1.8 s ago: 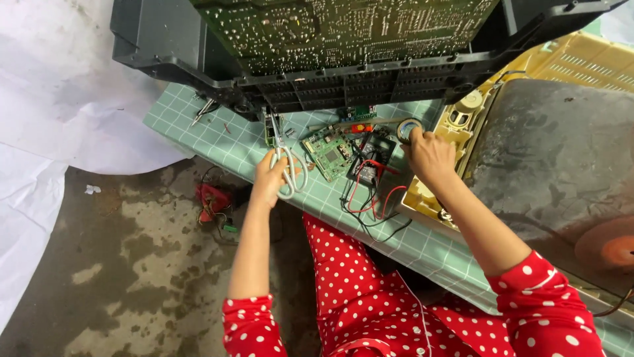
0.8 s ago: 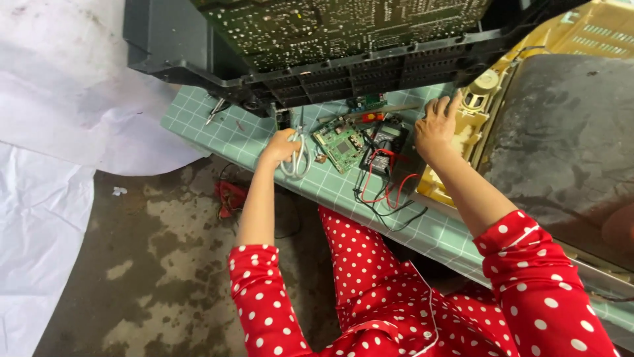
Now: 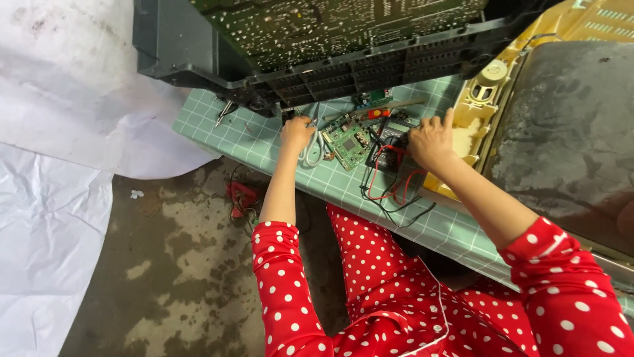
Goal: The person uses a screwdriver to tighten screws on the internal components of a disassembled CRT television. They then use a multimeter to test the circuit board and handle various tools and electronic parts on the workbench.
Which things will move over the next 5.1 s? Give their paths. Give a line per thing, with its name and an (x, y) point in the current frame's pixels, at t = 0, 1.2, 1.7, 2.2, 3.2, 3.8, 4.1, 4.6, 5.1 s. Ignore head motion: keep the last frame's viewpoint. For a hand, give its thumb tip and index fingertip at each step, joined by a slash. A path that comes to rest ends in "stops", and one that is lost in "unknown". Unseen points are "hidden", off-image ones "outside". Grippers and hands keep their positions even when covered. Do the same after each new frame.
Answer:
purple-handled screwdriver: hidden outside outside outside (325, 161) (260, 154) (267, 144) (268, 139) (312, 164)
right hand: (412, 146)/(418, 138) outside outside unknown

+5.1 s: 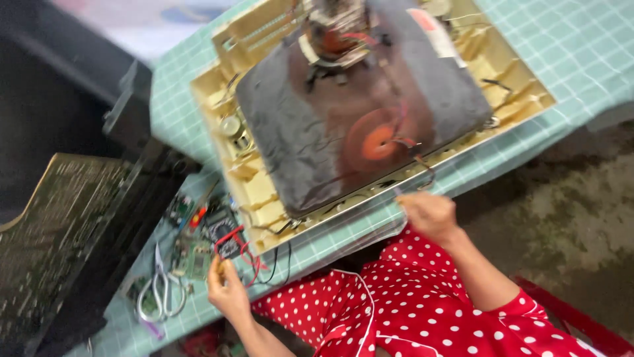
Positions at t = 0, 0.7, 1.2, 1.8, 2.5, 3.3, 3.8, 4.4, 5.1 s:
CRT tube in cream front housing: (362, 104) (366, 102) (367, 102) (365, 98) (361, 104) (359, 102) (363, 92) (363, 88) (366, 83)
left hand: (225, 265)/(215, 260) (253, 231)/(249, 225) (254, 231)/(243, 226) (259, 236)/(242, 231) (256, 244)/(249, 239) (235, 221)/(231, 216) (262, 232)/(259, 225) (248, 223)/(246, 217) (243, 207)/(237, 209)
right hand: (409, 206)/(403, 202) (511, 128)/(541, 118) (510, 123)/(535, 115) (474, 151)/(474, 139) (533, 86)/(535, 74) (541, 115)/(541, 99) (551, 68)/(554, 49) (543, 79)/(532, 81) (558, 88)/(543, 80)

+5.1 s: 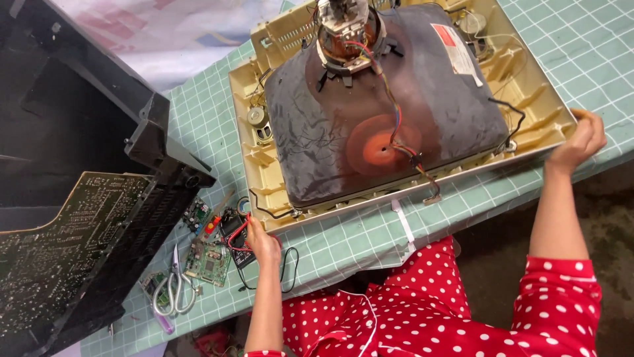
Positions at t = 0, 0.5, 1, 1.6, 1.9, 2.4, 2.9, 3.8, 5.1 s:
CRT tube in cream front housing: (381, 107) (385, 101) (384, 99) (370, 109) (370, 107) (375, 105) (375, 103) (398, 102) (410, 91)
left hand: (253, 219)/(250, 220) (253, 218)/(249, 216) (248, 213)/(247, 209) (252, 235)/(237, 230) (260, 215)/(257, 211) (257, 215)/(251, 209) (269, 217)/(255, 212) (264, 221)/(256, 215) (275, 224)/(272, 220)
right hand: (587, 123)/(571, 112) (581, 115)/(568, 109) (513, 182)/(515, 172) (365, 206)/(363, 199) (356, 203)/(358, 195) (353, 200)/(364, 195) (356, 192)/(373, 196) (576, 142)/(593, 135) (575, 118)/(583, 116)

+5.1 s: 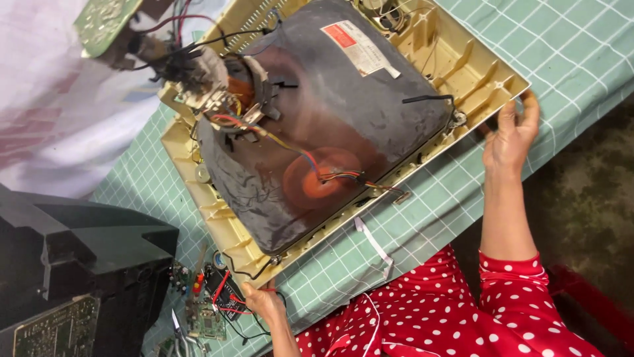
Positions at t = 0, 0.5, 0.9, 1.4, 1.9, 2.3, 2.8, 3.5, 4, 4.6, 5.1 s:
CRT tube in cream front housing: (322, 129) (317, 124) (310, 124) (310, 124) (311, 124) (316, 119) (318, 126) (315, 130) (308, 132) (313, 126) (339, 96)
left hand: (244, 285)/(247, 272) (254, 289)/(266, 271) (221, 298)/(212, 294) (253, 287)/(240, 279) (250, 277)/(256, 260) (254, 271)/(264, 256) (252, 270)/(261, 257) (252, 270)/(263, 256) (261, 279)/(273, 260) (303, 288)/(304, 267) (390, 270)/(368, 250)
right hand: (511, 98)/(524, 88) (517, 53)/(514, 45) (496, 126)/(498, 113) (354, 222)/(351, 225) (318, 254)/(326, 265) (317, 255)/(320, 257) (311, 256)/(312, 247) (306, 255)/(310, 242) (321, 253)/(318, 246) (376, 240)/(362, 239) (437, 205)/(418, 201)

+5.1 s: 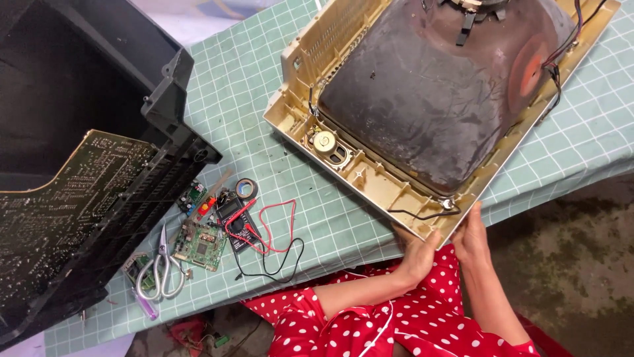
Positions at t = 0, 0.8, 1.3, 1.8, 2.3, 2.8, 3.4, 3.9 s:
left hand: (435, 235)/(407, 220) (428, 241)/(411, 226) (317, 152)/(309, 152) (282, 112)/(272, 107) (276, 114)/(273, 119) (280, 127)/(275, 135) (296, 150)/(287, 163) (303, 156)/(299, 159)
right hand: (482, 199)/(457, 196) (482, 198)/(462, 204) (476, 241)/(484, 221) (420, 239)/(472, 217) (416, 245)/(471, 216) (438, 243)/(489, 212) (480, 240)/(525, 215) (528, 241)/(529, 212)

